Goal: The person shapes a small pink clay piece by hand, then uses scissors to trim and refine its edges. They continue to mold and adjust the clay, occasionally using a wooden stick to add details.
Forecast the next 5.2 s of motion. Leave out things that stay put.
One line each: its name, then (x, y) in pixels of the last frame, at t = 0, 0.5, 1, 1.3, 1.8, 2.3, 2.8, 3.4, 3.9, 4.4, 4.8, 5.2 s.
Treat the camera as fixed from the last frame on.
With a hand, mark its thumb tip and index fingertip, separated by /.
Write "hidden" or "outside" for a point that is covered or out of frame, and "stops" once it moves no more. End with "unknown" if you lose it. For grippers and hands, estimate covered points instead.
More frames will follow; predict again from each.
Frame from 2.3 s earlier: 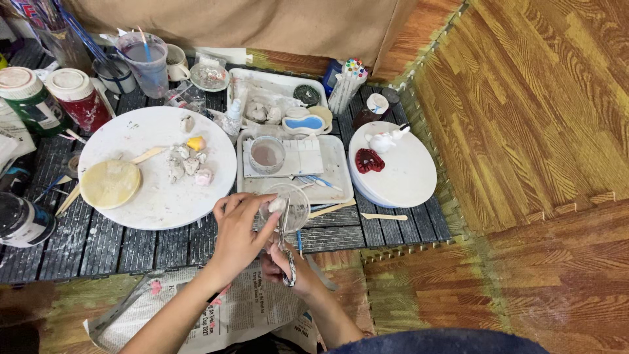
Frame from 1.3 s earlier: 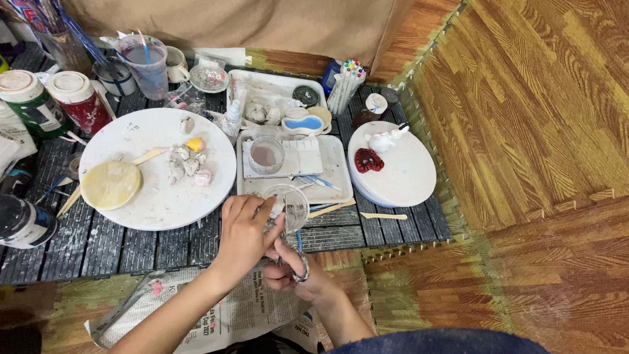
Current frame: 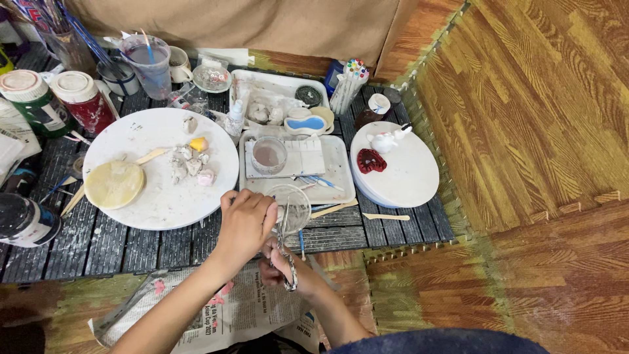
metal scissors: (283, 246) (285, 245) (289, 237) (291, 232) (286, 238) (279, 249) (278, 249) (281, 249) (285, 245) (289, 243) (286, 243) (281, 248)
left hand: (275, 207)/(272, 206) (273, 196)/(268, 207) (283, 201)/(267, 214) (286, 194)/(270, 203) (278, 198)/(267, 202) (273, 218)/(267, 199) (272, 222)/(272, 199) (276, 227)/(273, 209) (274, 224)/(275, 211) (276, 218)/(281, 204) (277, 219)/(275, 201) (273, 223)/(271, 206)
right hand: (275, 247)/(263, 257) (267, 254)/(276, 260) (302, 232)/(275, 257) (298, 225)/(284, 251) (303, 235)/(273, 257) (270, 254)/(259, 252) (274, 256)/(258, 251) (281, 267)/(263, 249) (275, 251)/(276, 259) (278, 246)/(281, 262) (287, 242)/(273, 256) (276, 258)/(262, 253)

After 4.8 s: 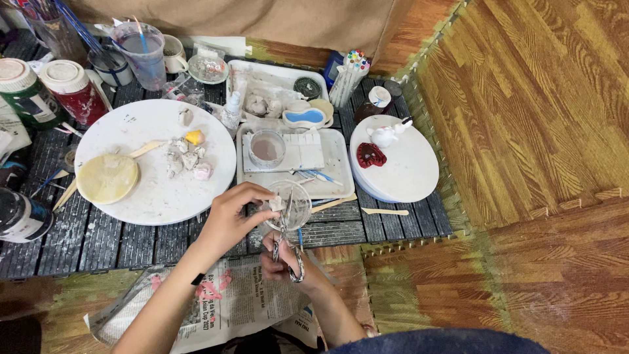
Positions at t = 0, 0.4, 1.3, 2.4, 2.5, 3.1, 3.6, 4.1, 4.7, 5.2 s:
left hand: (276, 215)/(273, 197) (272, 219)/(269, 202) (268, 221)/(269, 209) (265, 211)/(267, 196) (269, 214)/(270, 200) (270, 216)/(263, 205) (270, 214)/(263, 199) (276, 220)/(269, 210) stops
right hand: (286, 238)/(272, 252) (275, 255)/(261, 249) (261, 252)/(267, 257) (286, 248)/(262, 258) (278, 252)/(262, 253) (268, 242)/(263, 256) (287, 237)/(254, 254) (280, 238)/(262, 249) (271, 242)/(273, 257) (285, 226)/(273, 249)

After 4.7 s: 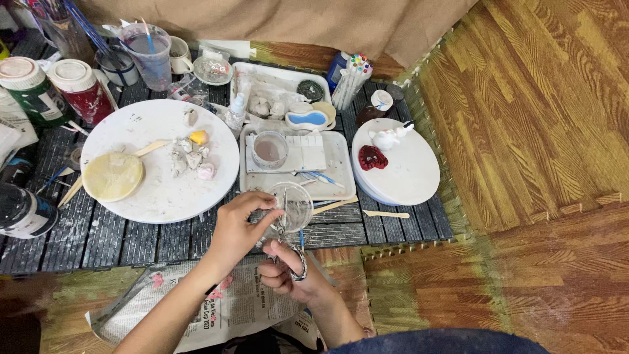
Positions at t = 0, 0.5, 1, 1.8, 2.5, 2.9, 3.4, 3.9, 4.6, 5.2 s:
left hand: (280, 214)/(269, 207) (281, 213)/(274, 206) (274, 208)/(269, 195) (272, 216)/(274, 199) (273, 217)/(272, 201) (274, 215)/(271, 199) (275, 212)/(263, 202) (273, 211)/(261, 200) (278, 211)/(267, 198) (279, 210)/(271, 190)
right hand: (276, 242)/(278, 258) (291, 227)/(278, 250) (299, 229)/(270, 252) (280, 243)/(263, 249) (287, 237)/(276, 257) (291, 243)/(267, 258) (278, 239)/(276, 256) (277, 240)/(273, 258) (280, 234)/(272, 254) (277, 237)/(248, 249)

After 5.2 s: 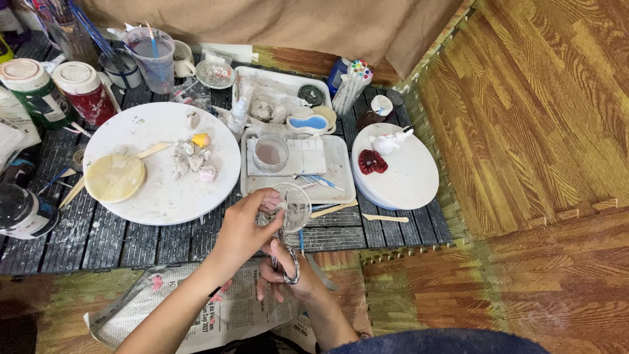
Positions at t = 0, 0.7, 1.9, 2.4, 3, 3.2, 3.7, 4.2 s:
metal scissors: (282, 248) (290, 254) (312, 213) (306, 210) (306, 217) (305, 219) (318, 217) (315, 211)
clear plastic cup with clay scraps: (288, 207) (285, 210) (255, 226) (251, 206) (261, 200) (272, 202) stops
left hand: (281, 212)/(274, 192) (271, 211)/(275, 193) (256, 255)/(239, 243) (234, 232)/(230, 192) (240, 218)/(245, 201) (251, 221)/(257, 196) (210, 187)/(207, 168) (201, 187)/(195, 176)
right hand: (279, 239)/(249, 251) (276, 269)/(272, 254) (330, 233)/(326, 208) (322, 230)/(329, 209) (325, 231)/(329, 209) (324, 233)/(328, 215) (330, 230)/(335, 216) (330, 203)/(331, 197)

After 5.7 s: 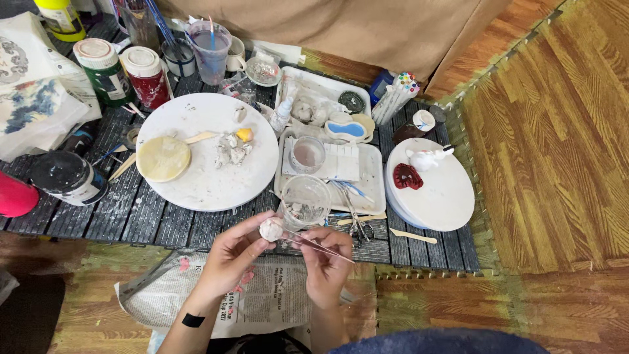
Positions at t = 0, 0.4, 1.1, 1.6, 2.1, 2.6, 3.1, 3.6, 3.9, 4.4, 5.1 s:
thin metal sculpting tool: (316, 245) (319, 260) (307, 266) (320, 246) (323, 256) (320, 257) (318, 255) (316, 252) (313, 259) (317, 247) (310, 268)
left hand: (264, 245)/(270, 214) (268, 249)/(272, 216) (273, 250)/(271, 222) (281, 248)/(279, 220) (282, 246)/(275, 216) (285, 256)/(275, 224) (285, 258)/(275, 224) (283, 251)/(266, 215) (283, 250)/(268, 225) (285, 253)/(272, 228) (280, 251)/(269, 224)
right hand: (306, 245)/(323, 242) (300, 255)/(318, 254) (293, 254)/(308, 263) (311, 240)/(321, 244) (310, 252)/(323, 251) (305, 257)/(319, 254) (304, 254)/(316, 252) (306, 253)/(319, 252) (298, 255)/(310, 257) (310, 244)/(319, 243) (291, 255)/(300, 260)

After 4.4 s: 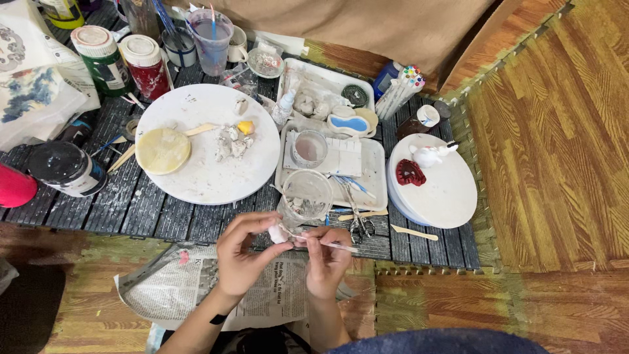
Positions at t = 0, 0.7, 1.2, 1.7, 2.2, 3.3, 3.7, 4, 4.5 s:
thin metal sculpting tool: (320, 243) (313, 264) (307, 275) (315, 260) (309, 239) (306, 242) (302, 243) hidden hidden
left hand: (288, 248)/(276, 224) (283, 246)/(273, 219) (288, 247)/(277, 219) (285, 244)/(275, 215) (282, 247)/(276, 213) (283, 247)/(278, 217) (286, 250)/(283, 220) (276, 238)/(275, 205) (285, 244)/(276, 213)
right hand: (313, 240)/(323, 239) (294, 251)/(303, 256) (295, 257)/(297, 264) (300, 252)/(307, 255) (291, 235)/(297, 226) (290, 234)/(295, 228) (293, 238)/(298, 232) (339, 217)/(342, 212) (335, 206)/(334, 190)

